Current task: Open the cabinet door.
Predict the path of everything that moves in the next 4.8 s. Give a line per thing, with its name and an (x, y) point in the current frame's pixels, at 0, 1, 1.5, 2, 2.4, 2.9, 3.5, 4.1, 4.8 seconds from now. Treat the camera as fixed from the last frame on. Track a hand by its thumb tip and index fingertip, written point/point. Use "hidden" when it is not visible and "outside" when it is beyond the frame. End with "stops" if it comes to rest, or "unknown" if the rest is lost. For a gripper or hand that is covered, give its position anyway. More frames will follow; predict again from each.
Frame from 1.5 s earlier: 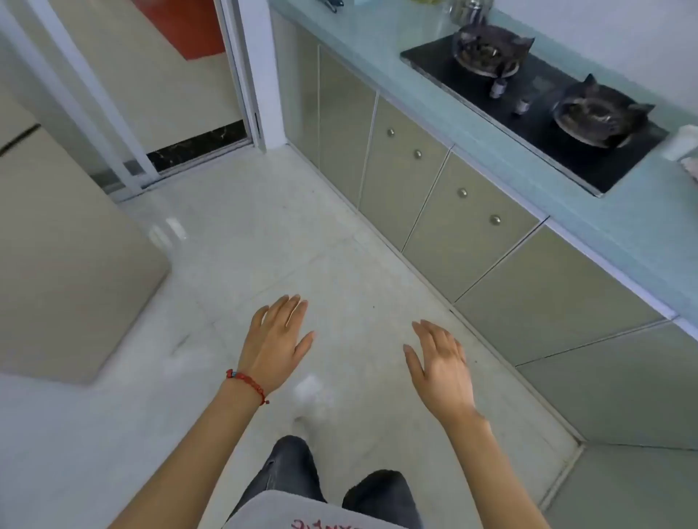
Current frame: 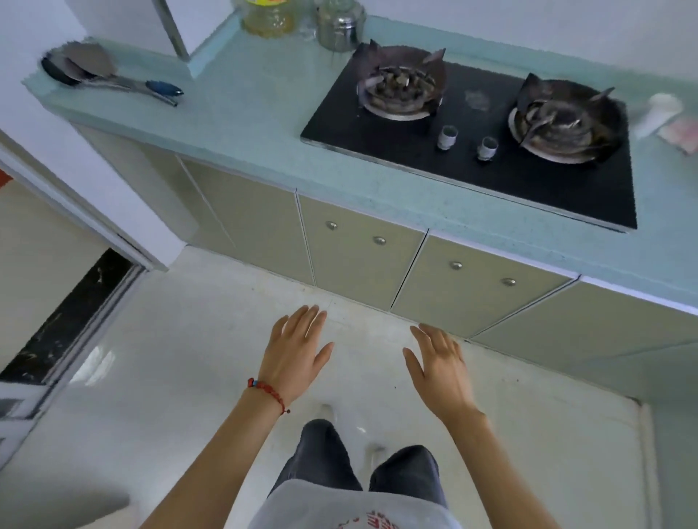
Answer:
olive-green cabinet door: (354, 253) (354, 253) (354, 253) (347, 250) (341, 251) (330, 255) (324, 251) (319, 258) (306, 272)
olive-green cabinet door: (478, 289) (478, 289) (478, 289) (480, 287) (486, 290) (496, 300) (496, 312) (494, 323) (500, 341)
left hand: (325, 350)/(317, 321) (397, 255)/(393, 244) (411, 229)/(414, 224) (421, 233)/(423, 223) (413, 247)/(416, 242) (407, 255)/(401, 266) (394, 272)/(383, 275) (362, 295)/(352, 294) (313, 312)/(307, 313)
right hand: (407, 349)/(414, 329) (438, 265)/(438, 261) (439, 242)/(443, 236) (436, 238)/(443, 231) (432, 259)/(439, 255) (432, 265)/(437, 277) (439, 297)/(447, 307) (452, 326)/(458, 335) (490, 376)/(497, 392)

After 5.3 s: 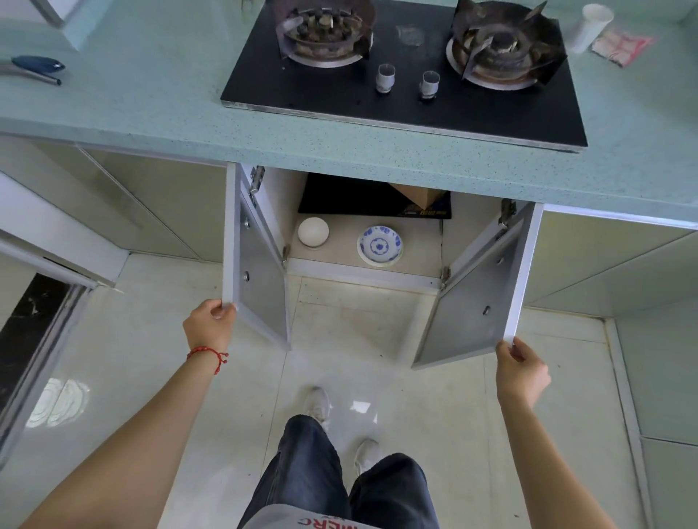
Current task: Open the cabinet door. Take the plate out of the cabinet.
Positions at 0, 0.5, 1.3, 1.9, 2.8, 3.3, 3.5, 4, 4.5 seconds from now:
olive-green cabinet door: (256, 260) (207, 285) stops
olive-green cabinet door: (480, 294) (500, 325) stops
left hand: (232, 305)/(231, 309) (285, 343)/(281, 338) (361, 314)/(354, 286) (354, 262)/(350, 242) (374, 257)/(369, 243) (368, 252)/(365, 241) (365, 254)/(360, 243) (364, 247)/(358, 239) (363, 246)/(361, 239)
right hand: (505, 346)/(503, 354) (468, 368)/(473, 362) (413, 317)/(428, 294) (407, 258)/(420, 246) (402, 261)/(410, 251) (397, 256)/(402, 248) (393, 254)/(397, 248) stops

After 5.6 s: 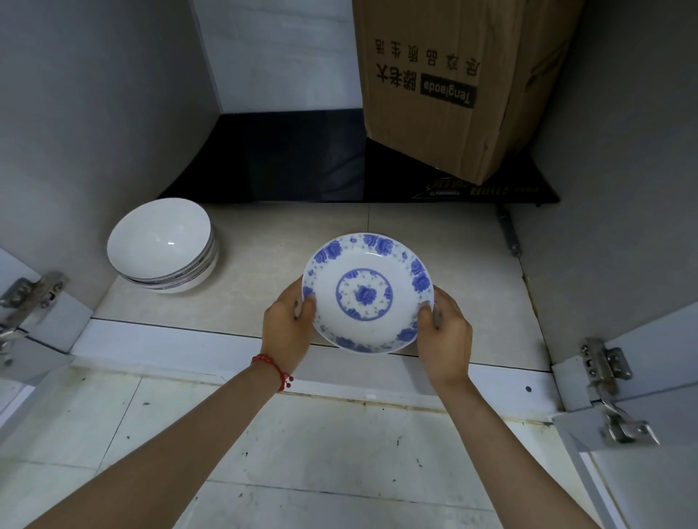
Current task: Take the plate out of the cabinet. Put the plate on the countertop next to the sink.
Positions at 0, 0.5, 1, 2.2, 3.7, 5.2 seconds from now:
blue and white floral plate: (366, 292) (375, 288) (391, 301) hidden hidden hidden
left hand: (311, 290)/(316, 274) (313, 284)/(322, 266) (322, 299)/(330, 278) unknown
right hand: (421, 299)/(420, 285) (433, 296)/(428, 288) (464, 314)/(455, 304) unknown

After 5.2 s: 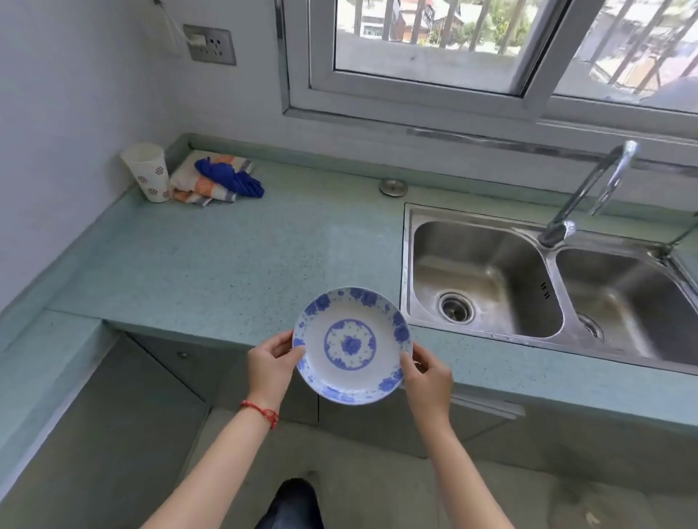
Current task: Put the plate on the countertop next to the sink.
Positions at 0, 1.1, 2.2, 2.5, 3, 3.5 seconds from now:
blue and white floral plate: (352, 345) (342, 269) (334, 248) (334, 247) stops
left hand: (303, 348)/(298, 328) (307, 278)/(302, 268) (302, 258)/(297, 249) (302, 258)/(297, 249) (299, 255)/(294, 250) (302, 264)/(300, 259)
right hand: (402, 351)/(393, 343) (379, 276)/(372, 273) (368, 252)/(365, 251) (368, 251)/(364, 252) (370, 253)/(373, 250) (371, 268)/(376, 261)

